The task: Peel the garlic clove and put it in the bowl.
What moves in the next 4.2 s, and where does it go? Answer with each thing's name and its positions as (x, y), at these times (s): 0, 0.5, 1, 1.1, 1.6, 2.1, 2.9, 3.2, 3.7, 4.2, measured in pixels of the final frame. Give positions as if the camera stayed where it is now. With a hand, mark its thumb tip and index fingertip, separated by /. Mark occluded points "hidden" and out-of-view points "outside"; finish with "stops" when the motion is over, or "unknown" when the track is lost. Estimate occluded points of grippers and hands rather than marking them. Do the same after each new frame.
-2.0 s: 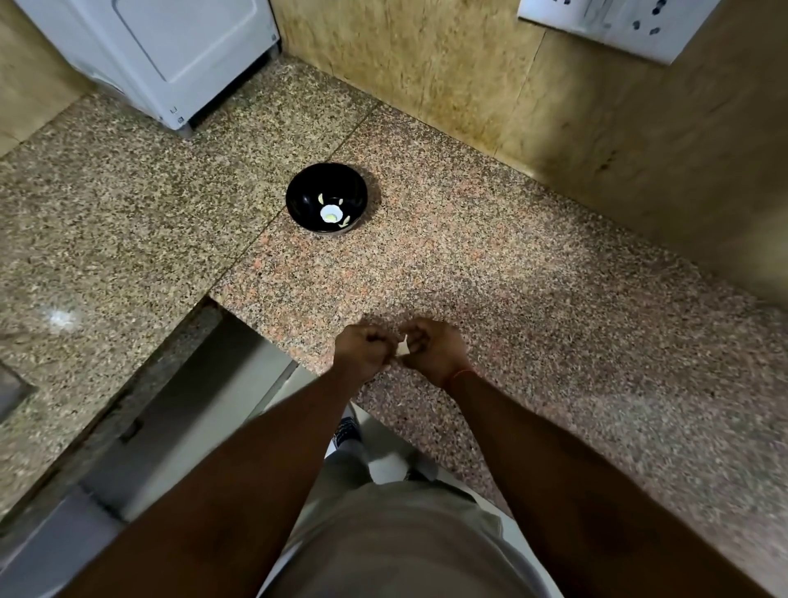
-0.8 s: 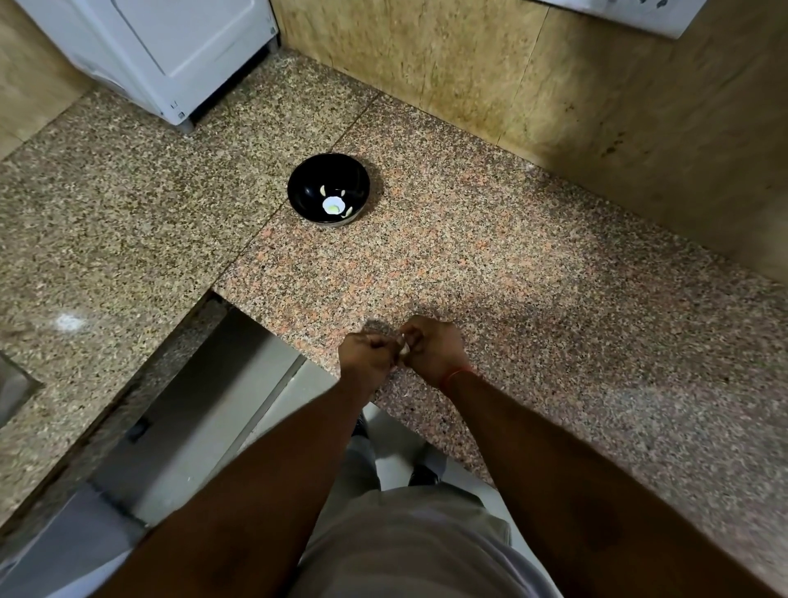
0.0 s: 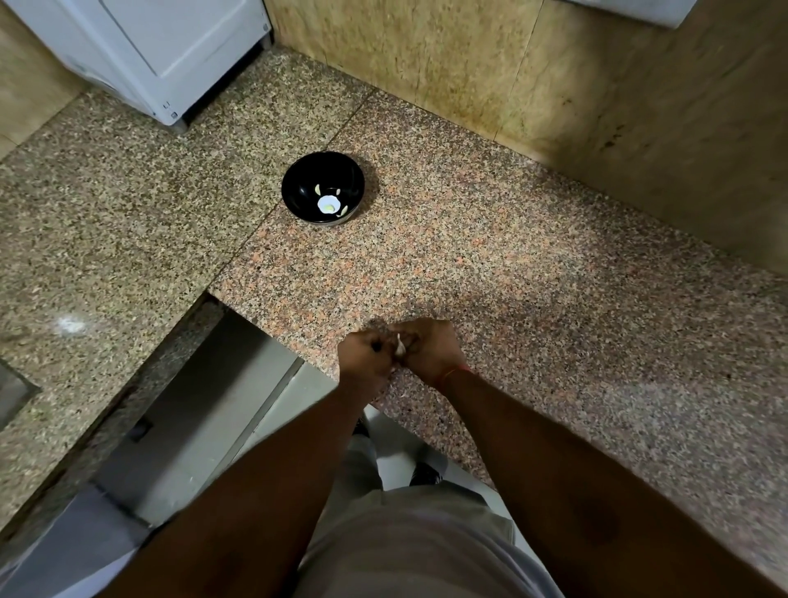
partial garlic bulb: (400, 348) (414, 331) (416, 322) stops
garlic clove: hidden (392, 340) hidden hidden hidden hidden (419, 379) (421, 380) (422, 376) (426, 363)
left hand: (390, 349)/(391, 359) (386, 336)/(395, 341) (404, 365)/(402, 359) (408, 369)/(403, 364) (406, 386)/(410, 389) (397, 378)/(409, 385) (404, 386)/(413, 391) (409, 381)/(417, 390) (408, 375)/(414, 379) (396, 364)/(402, 369)
right hand: (396, 347)/(391, 340) (411, 342)/(413, 312) (426, 355)/(419, 340) (418, 367)/(411, 357) (436, 380)/(431, 393) (432, 374)/(423, 383) (429, 380)/(424, 380) (430, 382)/(429, 377) (428, 381)/(429, 370) (434, 372)/(430, 362)

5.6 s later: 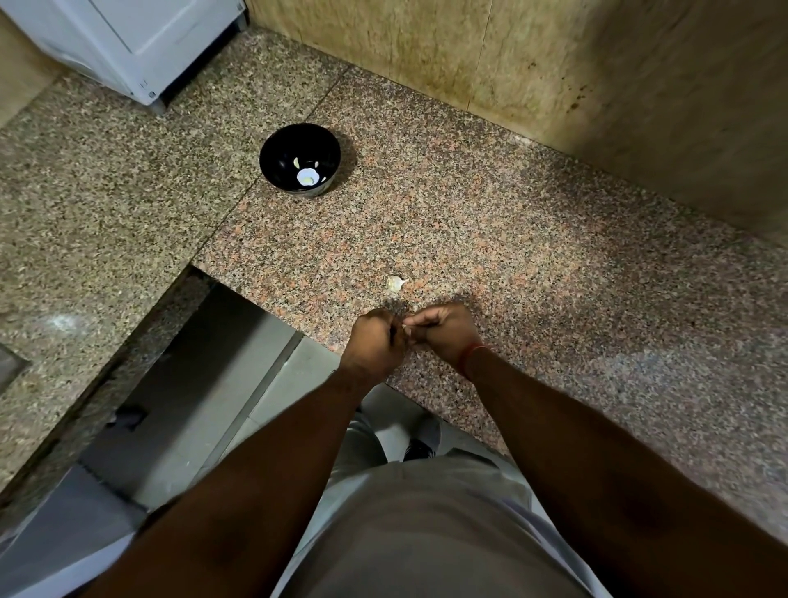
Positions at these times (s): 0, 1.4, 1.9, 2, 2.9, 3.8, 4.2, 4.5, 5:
garlic clove: (405, 327) (404, 323) (403, 319) (405, 319) (403, 315) (414, 302) stops
left hand: (398, 327)/(394, 338) (396, 328)/(396, 335) (397, 328)/(399, 332) (399, 326)/(401, 330) (393, 319)/(398, 324) (392, 318)/(402, 314) stops
right hand: (409, 335)/(408, 327) (408, 332)/(410, 324) (408, 329)/(409, 321) (410, 328)/(411, 320) (408, 326)/(403, 309) (421, 308)/(415, 301) stops

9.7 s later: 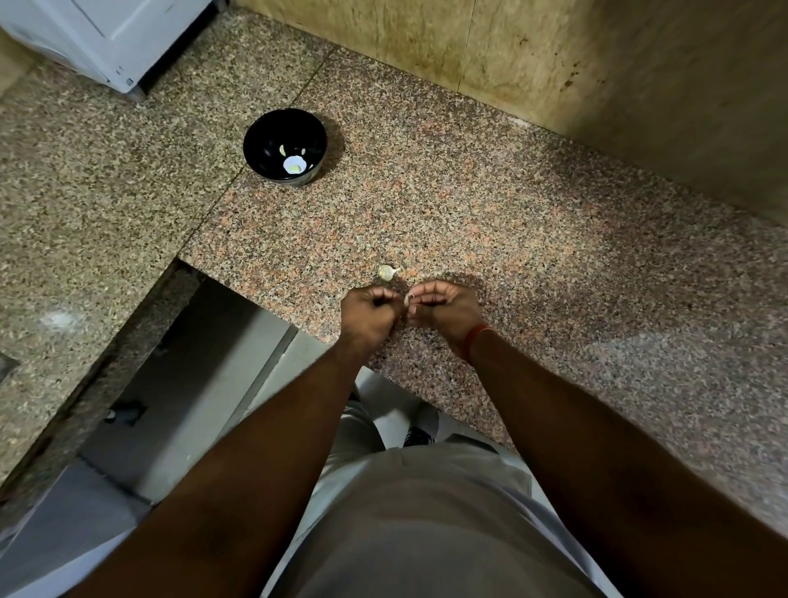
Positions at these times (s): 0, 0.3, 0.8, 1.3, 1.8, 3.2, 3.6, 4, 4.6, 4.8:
garlic clove: (406, 301) (408, 297) (409, 296) (411, 306) (413, 306) hidden (443, 300) stops
bits of garlic peel: hidden hidden hidden hidden hidden hidden (387, 321) (380, 324) (369, 328) (365, 329)
left hand: (401, 309)/(402, 306) (403, 308)/(403, 308) (399, 308)/(401, 310) (391, 316)/(393, 309) (407, 314)/(406, 296) (382, 331)/(384, 310) (371, 328)/(371, 331) (357, 341)/(370, 334) (359, 341)/(359, 339) (358, 349)/(364, 342)
right hand: (413, 316)/(413, 300) (412, 316)/(413, 301) (414, 313)/(415, 301) (421, 316)/(422, 299) (420, 316)/(425, 293) (428, 314)/(413, 309) (400, 325)/(381, 311) (417, 333)/(402, 332) (381, 314)/(364, 314) (387, 325)/(367, 330)

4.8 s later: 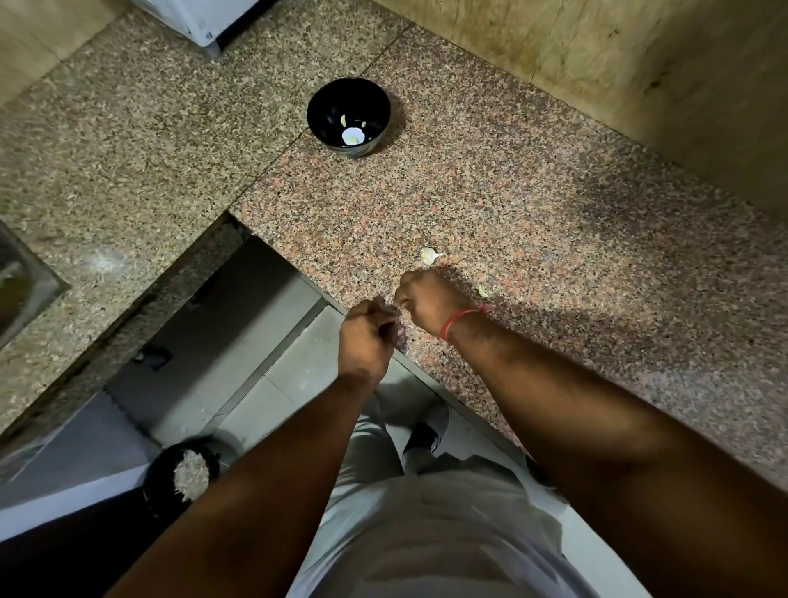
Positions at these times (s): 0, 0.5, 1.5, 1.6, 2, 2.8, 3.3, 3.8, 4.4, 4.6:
bits of garlic peel: (399, 308) hidden hidden hidden hidden hidden (267, 401) (126, 497) (151, 501) (159, 501)
left hand: (389, 327)/(396, 320) (396, 324)/(404, 319) (419, 333)/(423, 332) (412, 336)/(419, 328) (423, 343)/(404, 336) (409, 336)/(411, 341) (254, 419)/(259, 415) (114, 511)/(116, 508) (144, 503)/(152, 487) (138, 511)/(147, 496)
right hand: (421, 308)/(401, 309) (462, 319)/(452, 313) (466, 328)/(456, 323) (462, 328)/(452, 324) (457, 330)/(448, 325) (435, 337)/(426, 334) (264, 403)/(266, 396) (126, 495)/(126, 491) (148, 499)/(145, 500) (166, 498)/(159, 492)

